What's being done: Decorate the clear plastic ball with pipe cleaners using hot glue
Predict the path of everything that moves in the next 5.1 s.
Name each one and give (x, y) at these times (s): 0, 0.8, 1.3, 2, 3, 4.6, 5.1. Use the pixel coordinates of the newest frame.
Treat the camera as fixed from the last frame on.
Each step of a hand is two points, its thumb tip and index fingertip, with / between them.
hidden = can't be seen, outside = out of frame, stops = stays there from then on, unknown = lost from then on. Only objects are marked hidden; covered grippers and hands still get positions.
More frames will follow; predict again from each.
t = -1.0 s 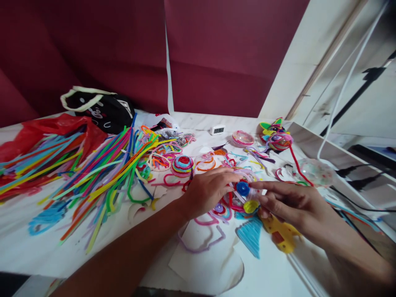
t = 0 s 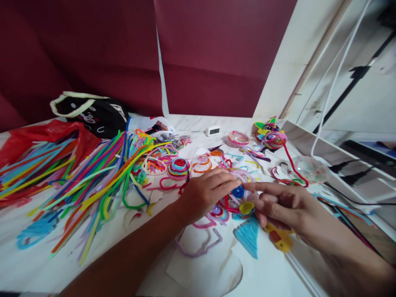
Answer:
yellow hot glue gun: (278, 236) (278, 236) (278, 236) (278, 236) (278, 236) (315, 187) hidden
right hand: (254, 200)/(242, 186) (254, 202)/(240, 186) (253, 200)/(240, 189) (249, 202)/(236, 189) (306, 234)/(283, 218) (309, 207)/(297, 202) unknown

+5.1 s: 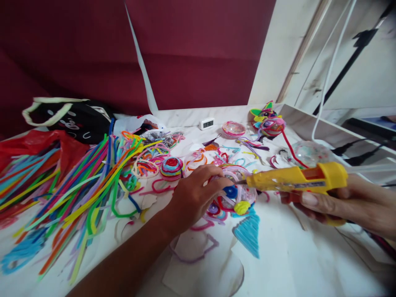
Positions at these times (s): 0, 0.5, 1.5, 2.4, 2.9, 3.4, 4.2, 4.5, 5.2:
yellow hot glue gun: hidden hidden (295, 181) (296, 183) hidden hidden (294, 234) (280, 238) (276, 251)

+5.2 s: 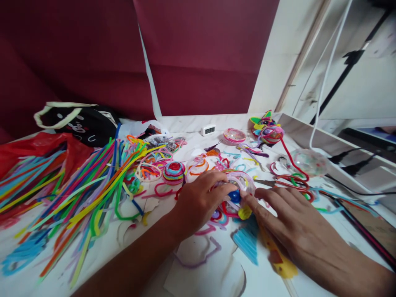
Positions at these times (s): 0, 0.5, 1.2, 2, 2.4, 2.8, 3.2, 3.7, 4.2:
right hand: (266, 222)/(245, 198) (265, 214)/(246, 196) (265, 216)/(246, 196) (263, 218)/(247, 200) (263, 216)/(245, 202) (261, 214)/(243, 197) (261, 214)/(243, 196) (258, 206)/(241, 190) (259, 205)/(242, 189)

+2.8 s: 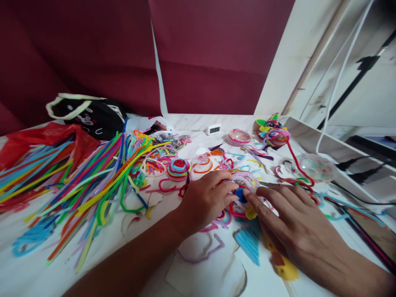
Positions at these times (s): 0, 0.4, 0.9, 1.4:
right hand: (266, 214)/(248, 197) (265, 214)/(248, 196) (263, 207)/(246, 189) (264, 205)/(247, 189)

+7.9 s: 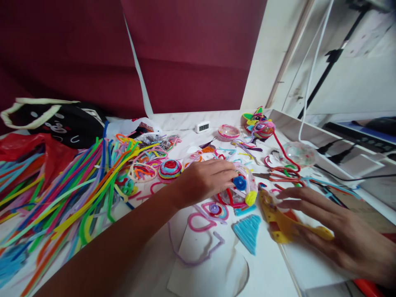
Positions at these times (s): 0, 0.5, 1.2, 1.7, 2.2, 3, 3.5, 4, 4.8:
yellow hot glue gun: (278, 220) (277, 232) stops
left hand: (233, 184)/(238, 177) (234, 186)/(239, 178) (233, 185)/(239, 178) (232, 182)/(241, 177) (233, 181)/(239, 177) (232, 184)/(239, 179) (229, 193)/(239, 186) (228, 197)/(235, 182) (228, 178)/(230, 177)
right hand: (295, 224)/(277, 208) (260, 201)/(238, 188) (257, 198)/(238, 186) (256, 197)/(237, 187) (258, 200)/(237, 187) (258, 194)/(243, 186) stops

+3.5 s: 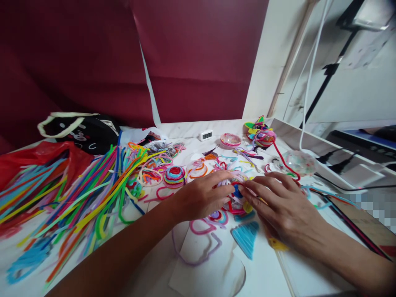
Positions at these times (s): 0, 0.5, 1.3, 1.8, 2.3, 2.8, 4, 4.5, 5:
left hand: (227, 198)/(236, 192) (226, 201)/(232, 188) (226, 184)/(228, 183) (225, 184)/(225, 188) (225, 180)/(223, 185) (226, 179)/(222, 184) (225, 179)/(224, 186) (224, 179)/(224, 186) (209, 166)/(211, 168)

